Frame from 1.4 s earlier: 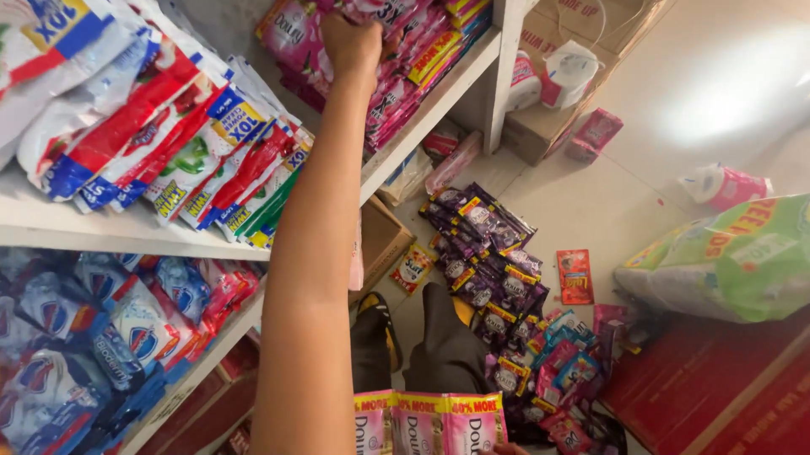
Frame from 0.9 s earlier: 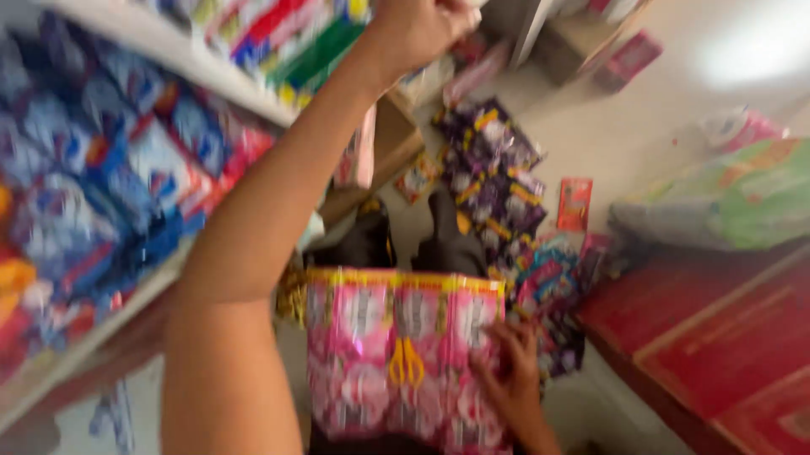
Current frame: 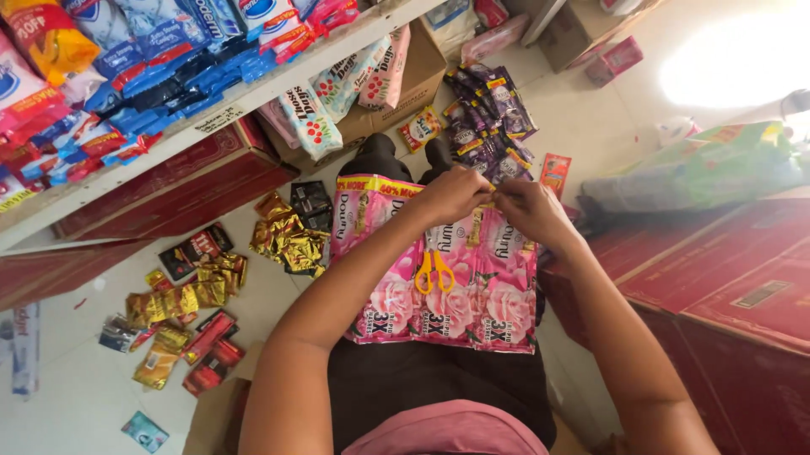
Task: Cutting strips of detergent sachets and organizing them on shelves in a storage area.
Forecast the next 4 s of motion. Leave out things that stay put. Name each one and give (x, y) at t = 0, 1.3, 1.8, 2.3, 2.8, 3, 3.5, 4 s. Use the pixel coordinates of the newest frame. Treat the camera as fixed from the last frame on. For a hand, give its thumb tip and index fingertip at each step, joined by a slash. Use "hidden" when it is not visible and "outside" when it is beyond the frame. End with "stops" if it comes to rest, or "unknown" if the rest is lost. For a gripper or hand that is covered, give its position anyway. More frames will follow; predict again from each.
strip of pink Downy sachets: (434, 268) (439, 261) (441, 258) (431, 259) (416, 253) stops
pink Downy sachet pack: hidden hidden hidden hidden (508, 294) (509, 302) (514, 309) (552, 307)
left hand: (494, 197)/(490, 195) (503, 224)/(498, 220) (495, 231)/(496, 220) (511, 211)/(479, 205) (528, 204)/(498, 205) (524, 206)/(506, 206) (524, 199)/(506, 198) (524, 192)/(500, 198)
right hand: (500, 199)/(500, 195) (521, 232)/(521, 236) (521, 242)/(526, 238) (532, 234)/(509, 249) (544, 260)/(527, 256) (549, 265)/(534, 262) (548, 297)/(532, 304) (580, 294)/(580, 289)

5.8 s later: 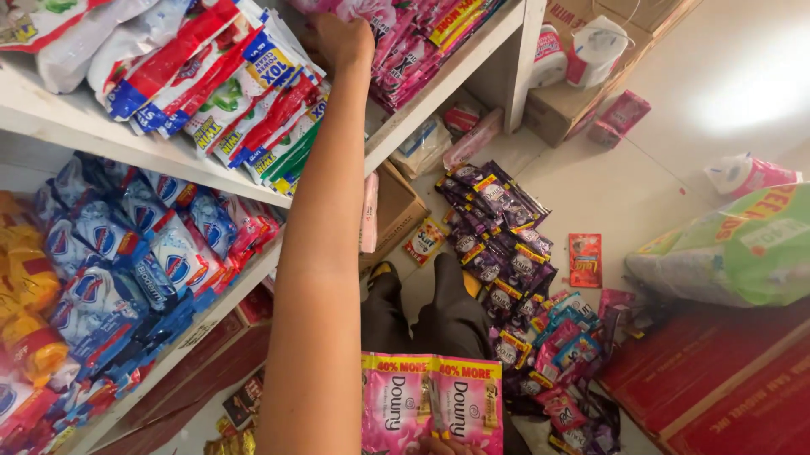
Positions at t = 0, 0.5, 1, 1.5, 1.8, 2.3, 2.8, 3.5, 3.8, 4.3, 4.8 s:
pink Downy sachet pack: (354, 13) (359, 16) (370, 80) hidden hidden hidden hidden hidden hidden hidden hidden
left hand: (356, 20)/(334, 19) (374, 15)/outside (431, 89)/(396, 53) (390, 405)/(384, 382) (388, 424)/(375, 414) (394, 405)/(398, 395) (423, 393)/(411, 372) (416, 426)/(414, 423) (425, 435)/(419, 416) (431, 431)/(431, 416) (424, 443)/(425, 412)

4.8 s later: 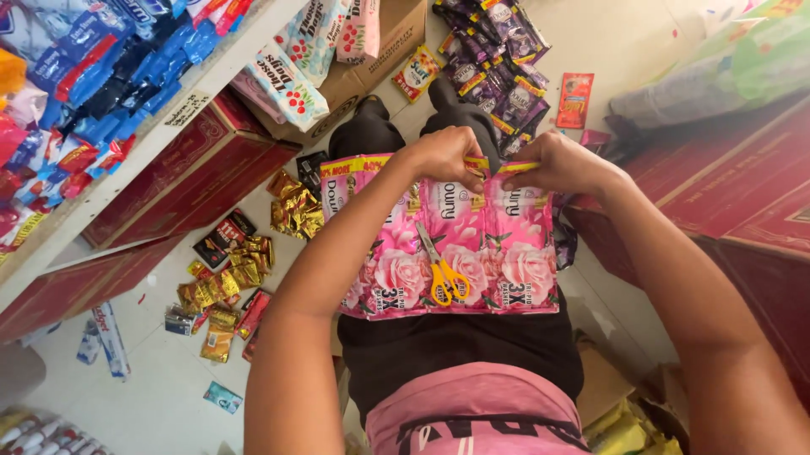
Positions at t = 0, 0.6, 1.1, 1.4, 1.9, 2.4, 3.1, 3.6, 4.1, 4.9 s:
strip of pink Downy sachets: (440, 235) (440, 236) (436, 231) (424, 228) (415, 226) (423, 221) (431, 227) (427, 224) (428, 244) (428, 244)
pink Downy sachet pack: hidden hidden (526, 235) (531, 238) (537, 252) (548, 234) (559, 231) (606, 252) (570, 176) hidden
left hand: (476, 194)/(475, 173) (478, 192)/(480, 178) (515, 149)/(473, 164) (518, 145)/(476, 161) (514, 141)/(468, 157) (509, 118)/(480, 141) (509, 121)/(486, 137) (500, 115)/(476, 134) (557, 165)/(565, 163) unknown
right hand: (509, 190)/(509, 176) (548, 152)/(553, 153) (553, 200)/(533, 209) (565, 204)/(542, 214) (560, 234)/(558, 243) (579, 202)/(582, 203) (586, 198)/(591, 198) (639, 200)/(645, 204) (624, 147)/(635, 119) unknown

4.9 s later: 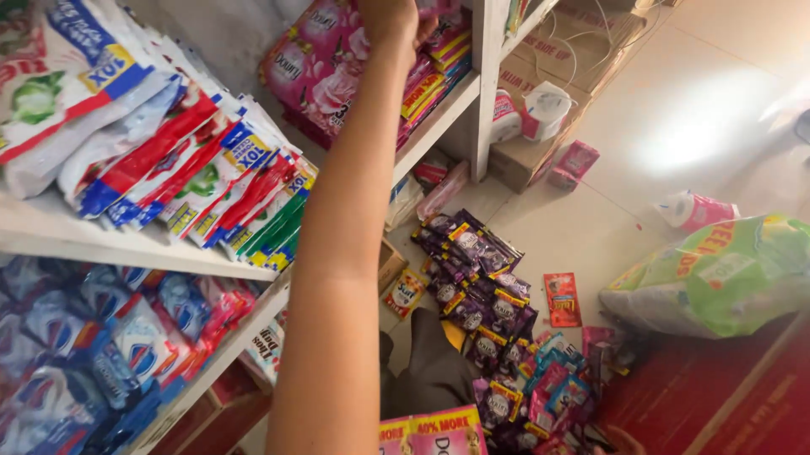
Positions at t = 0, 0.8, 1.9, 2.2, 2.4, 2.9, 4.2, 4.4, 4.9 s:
strip of pink Downy sachets: (430, 434) (430, 434) (445, 411) (440, 422) (436, 424) (435, 424) (443, 421) (441, 425) (435, 426)
yellow-handled scissors: outside outside outside (393, 427) (397, 418) (403, 414) (418, 380) (427, 380) (430, 384)

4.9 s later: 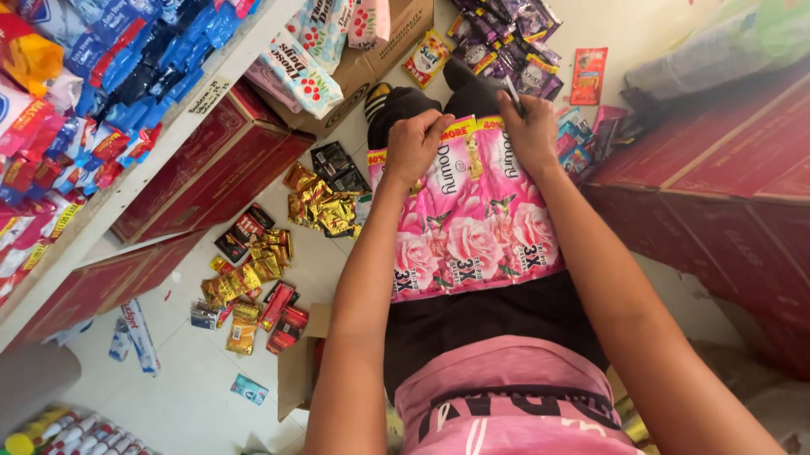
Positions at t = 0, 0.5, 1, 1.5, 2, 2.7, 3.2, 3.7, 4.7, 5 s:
strip of pink Downy sachets: (466, 211) (464, 210) (462, 208) (464, 195) (465, 202) (451, 208) (425, 207) (421, 198) (410, 188) (400, 197)
yellow-handled scissors: (515, 97) (519, 99) (536, 84) (544, 137) (546, 153) (559, 148) hidden hidden hidden hidden
single pink Downy sachet: hidden hidden hidden hidden hidden (527, 193) (541, 181) (529, 170) (543, 158) (549, 162)
left hand: (453, 115)/(439, 128) (452, 114)/(438, 127) (447, 104)/(433, 121) (445, 108)/(432, 121) (368, 124)/(349, 118) (362, 169)/(375, 174) (356, 176)/(371, 172) (365, 197)/(367, 207) (357, 203)/(365, 210) (353, 209)/(362, 209)
right hand: (500, 94)/(511, 120) (505, 92)/(512, 118) (527, 83)/(534, 108) (535, 132)/(547, 159) (534, 149)/(546, 172) (547, 139)/(546, 163) (577, 138)/(559, 155) (552, 172)/(569, 188) (566, 162)/(560, 181) (574, 163)/(562, 175)

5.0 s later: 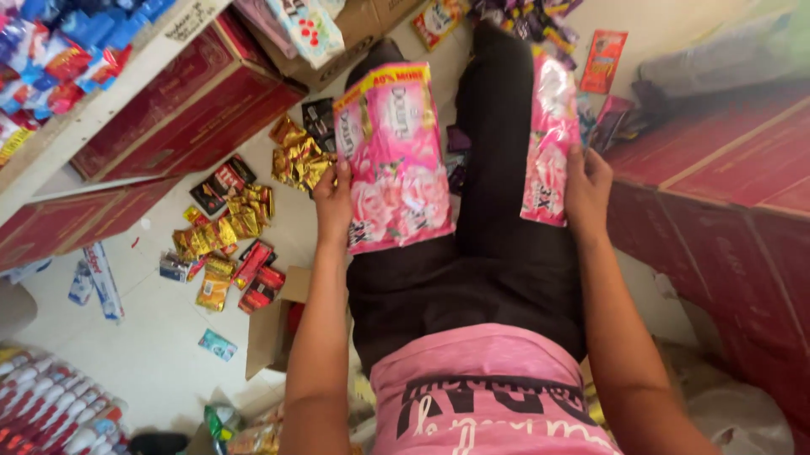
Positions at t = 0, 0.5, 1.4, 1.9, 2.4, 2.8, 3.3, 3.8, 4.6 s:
strip of pink Downy sachets: (394, 158) (385, 163) (385, 163) (385, 163) (385, 163) (385, 163) (428, 193) (449, 227) (445, 225)
yellow-handled scissors: hidden hidden (525, 172) (522, 179) (520, 184) (501, 106) (481, 153) (481, 117) (458, 126)
single pink Downy sachet: (551, 139) (558, 123) outside outside outside hidden hidden hidden hidden
left hand: (342, 162)/(352, 164) (350, 140)/(341, 134) outside outside outside (312, 112)/(307, 113) (378, 233)/(369, 221) (408, 165)/(402, 143) (428, 147)/(425, 149)
right hand: (576, 144)/(562, 156) (594, 122)/(579, 126) (513, 165)/(517, 161) unknown

